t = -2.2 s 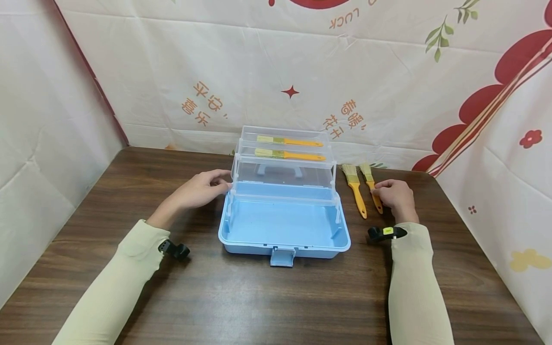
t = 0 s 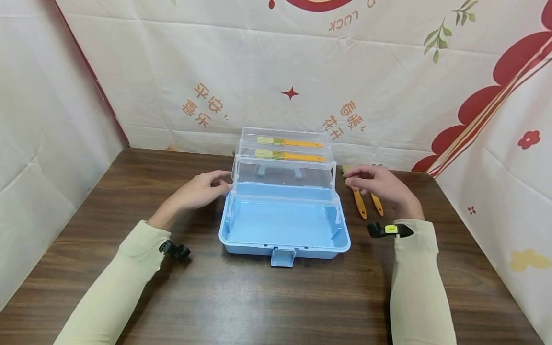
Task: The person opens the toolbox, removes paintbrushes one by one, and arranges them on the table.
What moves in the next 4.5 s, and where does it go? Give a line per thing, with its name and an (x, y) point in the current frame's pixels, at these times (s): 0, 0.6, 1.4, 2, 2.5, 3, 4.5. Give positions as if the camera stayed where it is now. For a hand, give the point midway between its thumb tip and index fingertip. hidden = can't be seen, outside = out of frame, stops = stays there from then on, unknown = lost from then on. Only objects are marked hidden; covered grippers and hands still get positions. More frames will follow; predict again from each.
left hand: (240, 179) (240, 179) (239, 180) (240, 180) (236, 172) (233, 158) (285, 143)
right hand: (355, 180) (347, 190) stops

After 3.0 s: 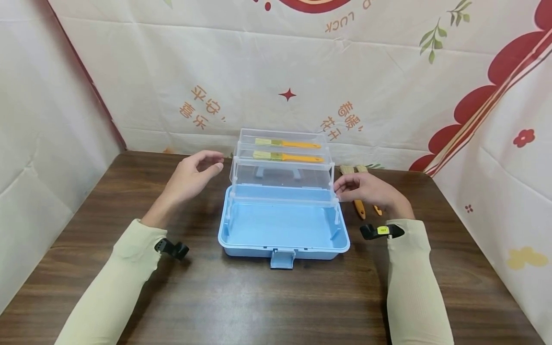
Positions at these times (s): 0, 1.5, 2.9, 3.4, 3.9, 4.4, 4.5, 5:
paintbrush with orange handle: (288, 156) (288, 156) (288, 158) (289, 159) (288, 158) (283, 152) (283, 152) (284, 145)
left hand: (231, 160) (282, 144) (289, 157) (287, 156) (286, 158) (287, 155) (287, 154) (288, 146)

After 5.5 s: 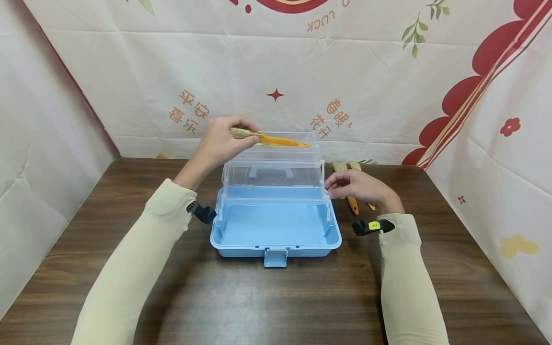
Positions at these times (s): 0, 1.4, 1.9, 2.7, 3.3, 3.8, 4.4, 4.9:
paintbrush with orange handle: (264, 138) (208, 146) (191, 148) (196, 174) (201, 188) (203, 195) stops
left hand: (266, 136) (211, 129) (197, 130) (206, 155) (215, 169) (216, 177) (215, 181) (215, 182)

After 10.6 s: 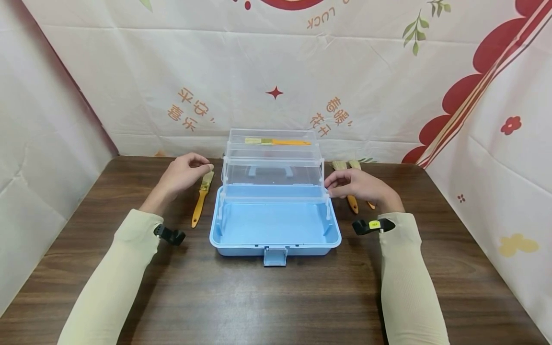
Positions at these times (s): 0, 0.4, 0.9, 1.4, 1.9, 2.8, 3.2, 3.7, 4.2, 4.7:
left hand: (218, 165) (225, 155) (235, 143) (246, 134) (256, 131) (267, 129) (274, 135) stops

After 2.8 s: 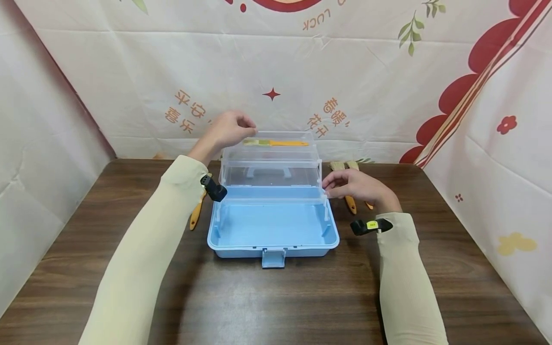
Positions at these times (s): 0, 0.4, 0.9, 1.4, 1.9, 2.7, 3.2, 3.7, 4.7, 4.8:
paintbrush with orange handle: (276, 143) (276, 143) (274, 143) (275, 143) (272, 140) (270, 139) (270, 134) (271, 134) (239, 162) (234, 163)
left hand: (264, 130) (271, 137) (271, 139) (270, 141) (270, 140) (266, 142) (267, 136) (264, 137) (235, 164) (231, 165)

